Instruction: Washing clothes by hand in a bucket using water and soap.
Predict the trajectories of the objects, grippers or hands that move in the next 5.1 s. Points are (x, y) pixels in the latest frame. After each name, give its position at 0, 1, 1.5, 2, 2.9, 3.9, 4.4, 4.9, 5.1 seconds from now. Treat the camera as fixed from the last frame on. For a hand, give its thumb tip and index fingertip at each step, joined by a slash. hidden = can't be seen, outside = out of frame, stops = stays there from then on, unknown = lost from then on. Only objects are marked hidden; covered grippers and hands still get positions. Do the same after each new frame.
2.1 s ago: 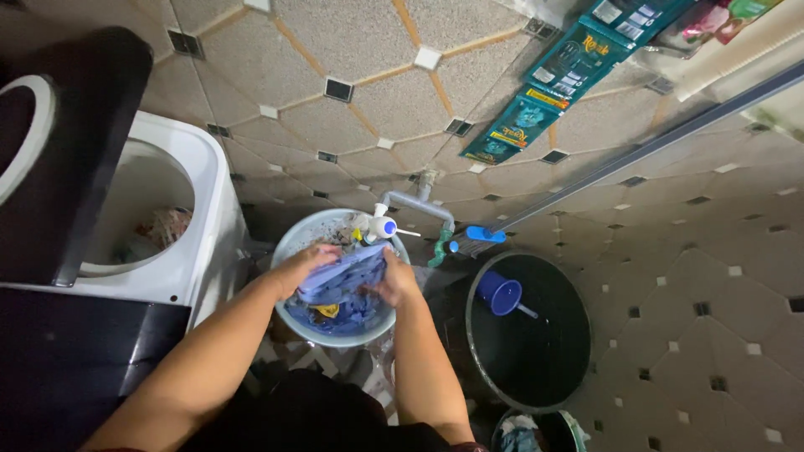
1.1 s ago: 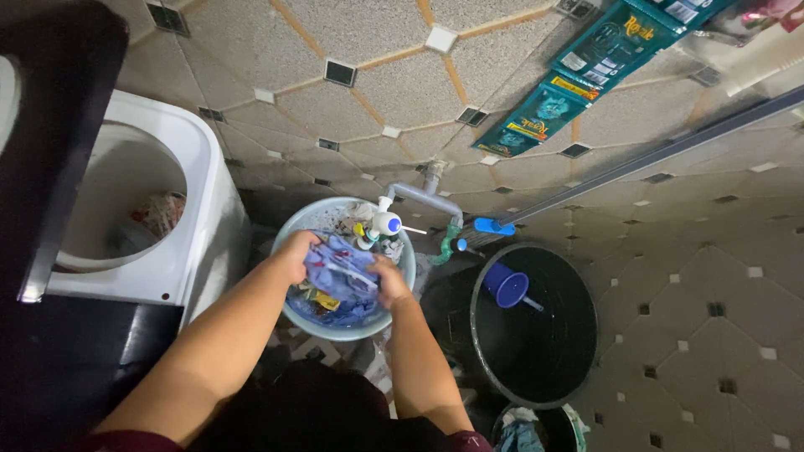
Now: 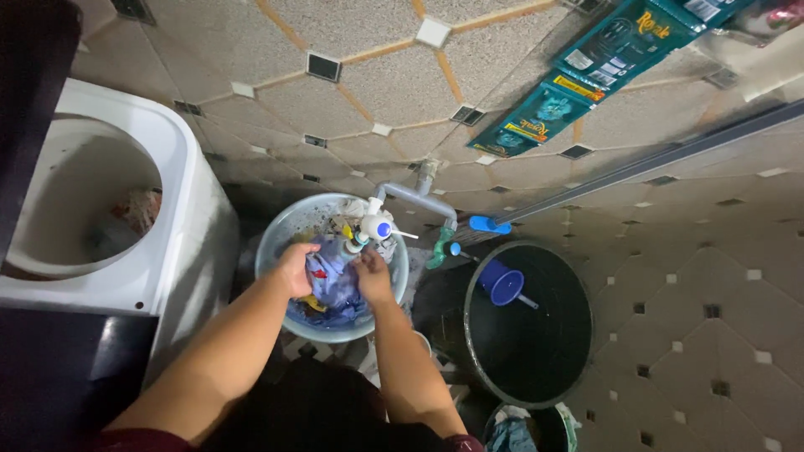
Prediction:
left hand: (321, 245)/(337, 251) (312, 244)/(313, 241) (329, 263)/(334, 262) (340, 270)/(333, 255) (334, 260)/(335, 262) (338, 255)/(351, 266) (338, 272)/(344, 271) (330, 264)/(348, 271) (324, 261)/(335, 266)
right hand: (357, 258)/(363, 252) (395, 258)/(393, 262) (347, 271)/(350, 275) (351, 267)/(346, 268) (331, 283)/(333, 271) (337, 306)/(335, 306) (353, 262)/(354, 260) (350, 257)/(342, 251) (338, 252)/(334, 245)

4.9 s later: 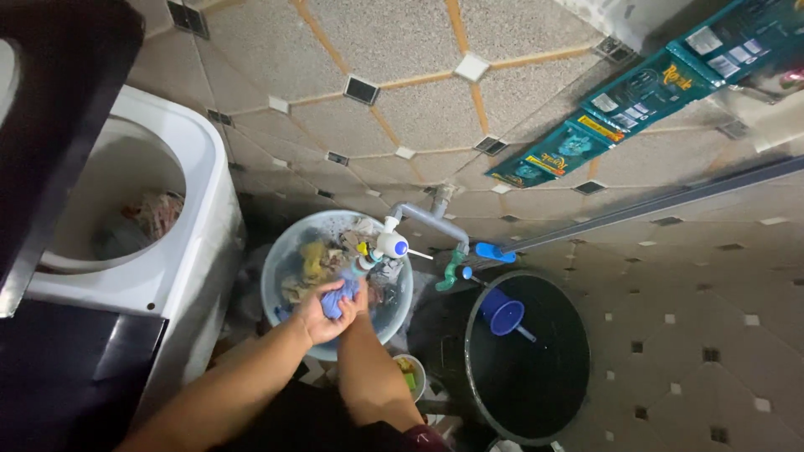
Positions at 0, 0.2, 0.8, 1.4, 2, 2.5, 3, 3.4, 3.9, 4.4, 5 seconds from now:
light blue garment with red print: (337, 299) (331, 297) (320, 234) (267, 240) (208, 241) (151, 243) stops
beige garment: hidden hidden hidden (300, 298) (300, 298) (300, 298) (304, 309) (336, 307) (342, 301) (354, 303) (362, 325)
left hand: (340, 281)/(357, 289) (334, 278)/(344, 283) (334, 276)/(325, 277) (268, 256)/(247, 233) (253, 257)/(229, 233) (298, 326)/(287, 310) (288, 320)/(277, 310) (325, 288)/(315, 270) (326, 294)/(324, 262) (321, 282)/(310, 277) (325, 277)/(326, 277)
right hand: (357, 275)/(349, 268) (346, 270)/(343, 262) (304, 221)/(305, 233) (285, 228)/(302, 209) (268, 238)/(276, 217) (332, 306)/(337, 292) (312, 297)/(319, 298) (372, 267)/(363, 265) (365, 283)/(367, 274) (382, 264)/(369, 265) (375, 272)/(366, 276)

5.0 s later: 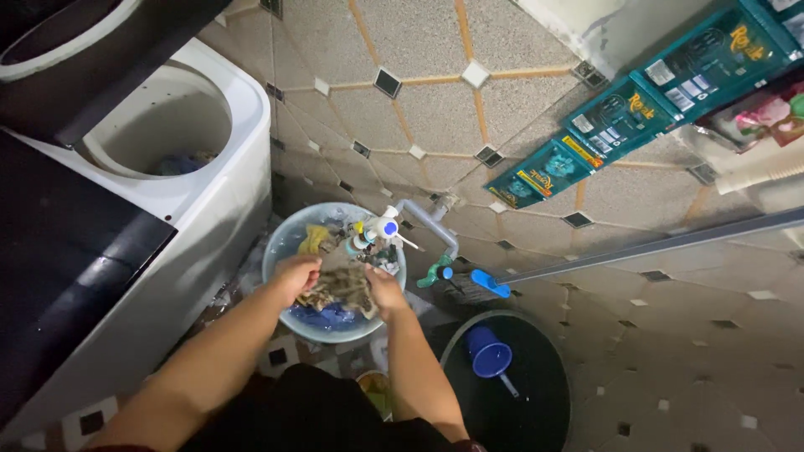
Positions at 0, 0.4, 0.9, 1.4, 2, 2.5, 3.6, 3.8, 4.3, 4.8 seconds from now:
beige garment: (339, 284) (356, 271) (338, 275) (356, 285) (353, 277) (358, 273) (368, 267) (355, 269) (341, 262) (336, 265)
left hand: (321, 261)/(322, 262) (336, 270)/(331, 257) (344, 248)/(346, 249) (351, 265)/(356, 264) (346, 239)/(354, 246) (340, 237)/(355, 242) (332, 260)/(335, 251) (330, 238)/(342, 239) (345, 236)/(357, 238) (296, 245)/(313, 241)
right hand: (368, 265)/(359, 269) (382, 247)/(374, 250) (360, 244)/(370, 240) (380, 269)/(387, 265) (370, 271)/(370, 256) (386, 252)/(383, 241) (412, 238)/(416, 233) (399, 255)/(413, 253) (376, 258)/(355, 283) (388, 264)/(373, 255)

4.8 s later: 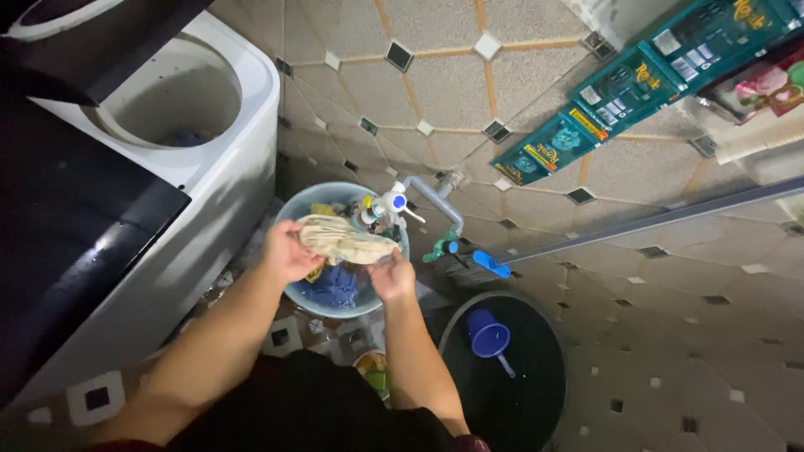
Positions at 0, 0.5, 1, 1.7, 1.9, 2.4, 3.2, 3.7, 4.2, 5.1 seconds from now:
beige garment: (344, 241) (364, 251) (354, 256) (351, 247) (337, 246) (343, 259) (371, 247) (350, 238) (348, 247) (356, 231)
left hand: (301, 224)/(319, 221) (342, 242)/(342, 240) (334, 234)/(350, 235) (336, 220)/(353, 223) (360, 233)/(370, 235) (366, 228)/(372, 238) (337, 220)/(348, 226) (356, 226)/(369, 215) (339, 219)/(357, 222) (321, 225)/(316, 209)
right hand: (392, 246)/(377, 237) (392, 241)/(381, 226) (393, 250)/(382, 242) (376, 256)/(376, 247) (370, 253)/(370, 246) (363, 243)/(361, 244) (419, 222)/(422, 216) (365, 252)/(367, 244) (381, 238)/(376, 235) (401, 221)/(394, 211)

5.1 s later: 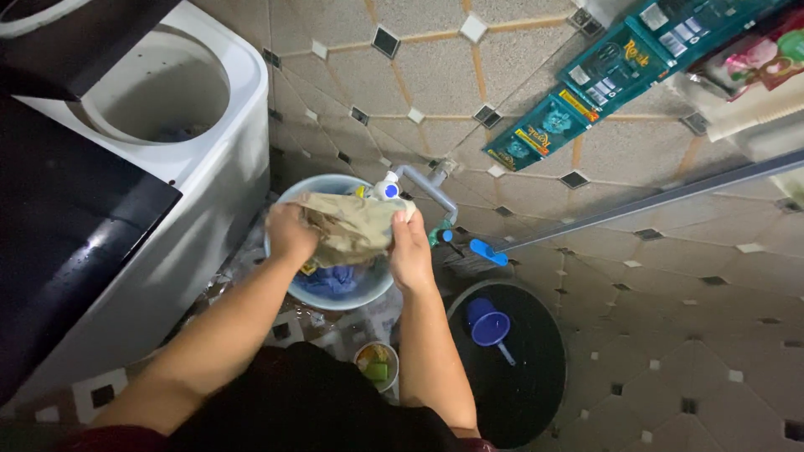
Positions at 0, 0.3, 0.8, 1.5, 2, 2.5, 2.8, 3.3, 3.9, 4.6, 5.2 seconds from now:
beige garment: (349, 227) (330, 255) (314, 251) (349, 244) (341, 237) (333, 240) (333, 232) (325, 219) (335, 206) (351, 204) (234, 108)
left hand: (314, 222)/(310, 207) (306, 227)/(315, 227) (304, 235)/(302, 226) (340, 227)/(347, 222) (317, 191)/(322, 193) (315, 213)/(318, 214) (324, 207)/(329, 208) (307, 195)/(342, 217) (321, 184)/(363, 170) (348, 222)/(343, 218) (254, 121)/(241, 99)
right hand: (394, 216)/(386, 207) (351, 267)/(368, 256) (351, 224)/(341, 222) (381, 238)/(369, 243) (377, 248)/(373, 254) (338, 248)/(348, 238) (332, 228)/(333, 217) (348, 193)/(360, 178) (358, 174)/(327, 173) (346, 189)/(348, 193) (280, 117)/(303, 90)

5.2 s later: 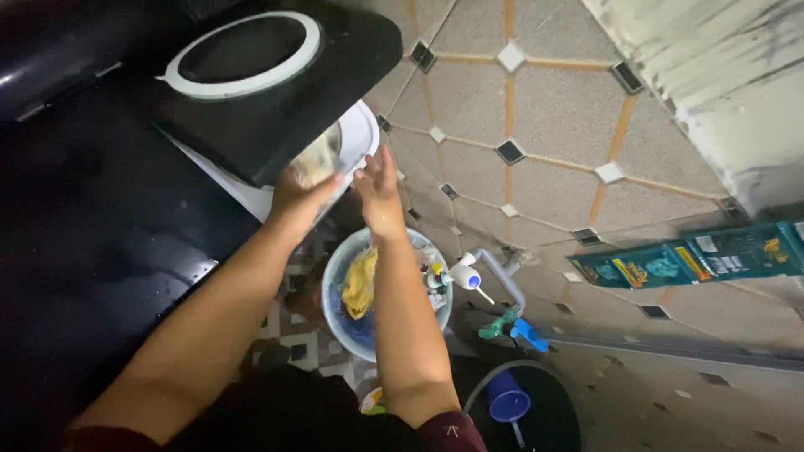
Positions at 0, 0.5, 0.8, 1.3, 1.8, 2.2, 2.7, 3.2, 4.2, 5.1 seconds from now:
beige garment: (317, 156) (267, 179) stops
dark blue garment: (357, 326) (352, 317) (349, 311) (344, 301) (341, 266) (372, 268) (372, 268) hidden hidden hidden
brown and cream patterned garment: hidden (407, 259) (407, 259) (407, 259) (415, 292) (433, 309) (417, 308) (443, 341) (442, 340) (520, 368)
yellow garment: (359, 281) (359, 281) (359, 281) (359, 281) (359, 281) (421, 318) (411, 310) (401, 317) (381, 332) (381, 332)
left hand: (340, 179)/(328, 151) (342, 292)/(332, 267) (325, 301)/(320, 285) (342, 275)/(337, 276) (339, 261)/(330, 253) (386, 326)/(385, 301) (368, 288)/(368, 286) (380, 273)/(388, 268) (354, 240)/(358, 233) (405, 316)/(411, 296)
right hand: (360, 172)/(385, 147) (339, 323)/(346, 298) (347, 296)/(361, 278) (352, 278)/(349, 277) (418, 295)/(410, 290) (434, 306)/(417, 298) (416, 318)/(413, 313) (412, 320)/(417, 302) (452, 343)/(459, 338) (498, 333)/(501, 331)

